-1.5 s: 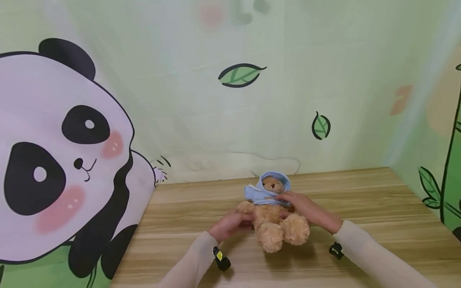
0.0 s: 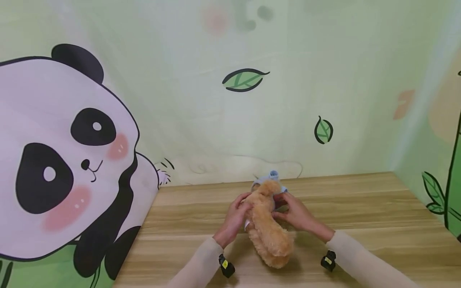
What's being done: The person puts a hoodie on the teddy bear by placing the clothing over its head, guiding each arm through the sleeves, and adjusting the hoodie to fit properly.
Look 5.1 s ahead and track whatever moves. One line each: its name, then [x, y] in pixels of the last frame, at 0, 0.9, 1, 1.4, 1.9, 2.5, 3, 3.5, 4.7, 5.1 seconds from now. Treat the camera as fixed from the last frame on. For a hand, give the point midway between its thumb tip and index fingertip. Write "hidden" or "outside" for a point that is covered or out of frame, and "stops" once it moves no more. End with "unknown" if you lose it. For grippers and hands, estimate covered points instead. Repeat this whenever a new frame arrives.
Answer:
brown plush teddy bear: [264, 218] [276, 219] [275, 219] [274, 220] [276, 222] [275, 225] [274, 227] stops
light blue toy hoodie: [272, 184] [271, 188] [271, 188] [271, 187] [272, 190] [269, 195] [268, 199] stops
left hand: [249, 194] [252, 196] [255, 196] [261, 197] [261, 199] [264, 207] [261, 212] [263, 210] stops
right hand: [267, 200] [280, 191] [279, 191] [275, 194] [276, 196] [274, 203] [275, 209] stops

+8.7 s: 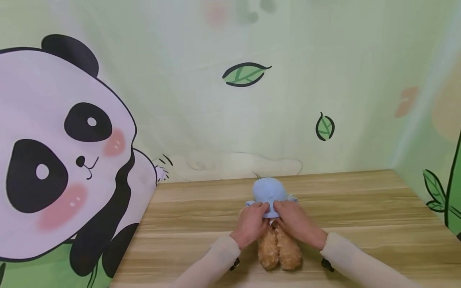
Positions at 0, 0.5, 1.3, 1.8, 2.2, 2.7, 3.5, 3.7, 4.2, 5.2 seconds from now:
left hand: [262, 210] [260, 215] [258, 214] [258, 198] [261, 185] [263, 187] [263, 191] stops
right hand: [270, 209] [272, 213] [277, 214] [276, 199] [272, 185] [270, 186] [270, 190] stops

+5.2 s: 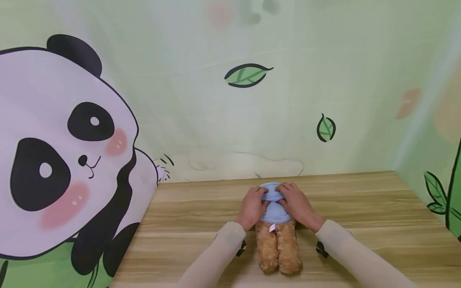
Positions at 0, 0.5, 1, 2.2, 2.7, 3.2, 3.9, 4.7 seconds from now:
left hand: [263, 192] [264, 192] [263, 191] [263, 190] [263, 194] [263, 196] [249, 198] [259, 213]
right hand: [270, 191] [271, 192] [272, 193] [270, 188] [272, 193] [275, 197] [278, 203] [269, 204]

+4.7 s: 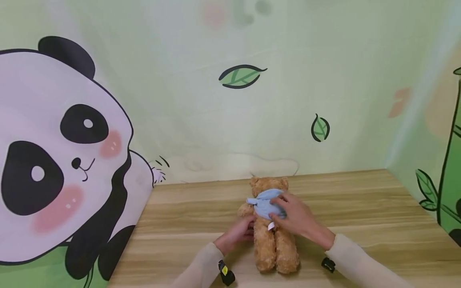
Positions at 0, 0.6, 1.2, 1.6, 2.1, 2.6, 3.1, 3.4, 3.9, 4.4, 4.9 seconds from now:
brown plush teddy bear: [272, 223] [269, 215] [261, 211] [264, 211] [266, 210] [267, 215] stops
light blue toy hoodie: [268, 204] [269, 196] [271, 190] [275, 191] [278, 189] [264, 194] [266, 196] [266, 196] [266, 194] [267, 196] [266, 198]
left hand: [255, 213] [251, 202] [251, 196] [252, 200] [256, 200] [256, 206] [253, 204] [255, 205] [261, 199] [262, 202] [260, 205]
right hand: [265, 204] [266, 197] [268, 194] [271, 195] [274, 191] [275, 194] [274, 196] [274, 199] [267, 198] [269, 200] [268, 205]

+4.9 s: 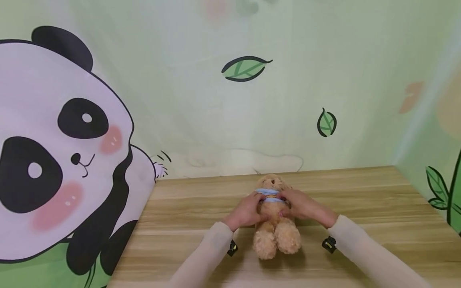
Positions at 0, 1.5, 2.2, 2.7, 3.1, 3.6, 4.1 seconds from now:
light blue toy hoodie: [269, 195] [274, 201] [276, 201] stops
left hand: [263, 202] [266, 204] [271, 204] [273, 205] stops
right hand: [271, 202] [279, 201] [286, 203] stops

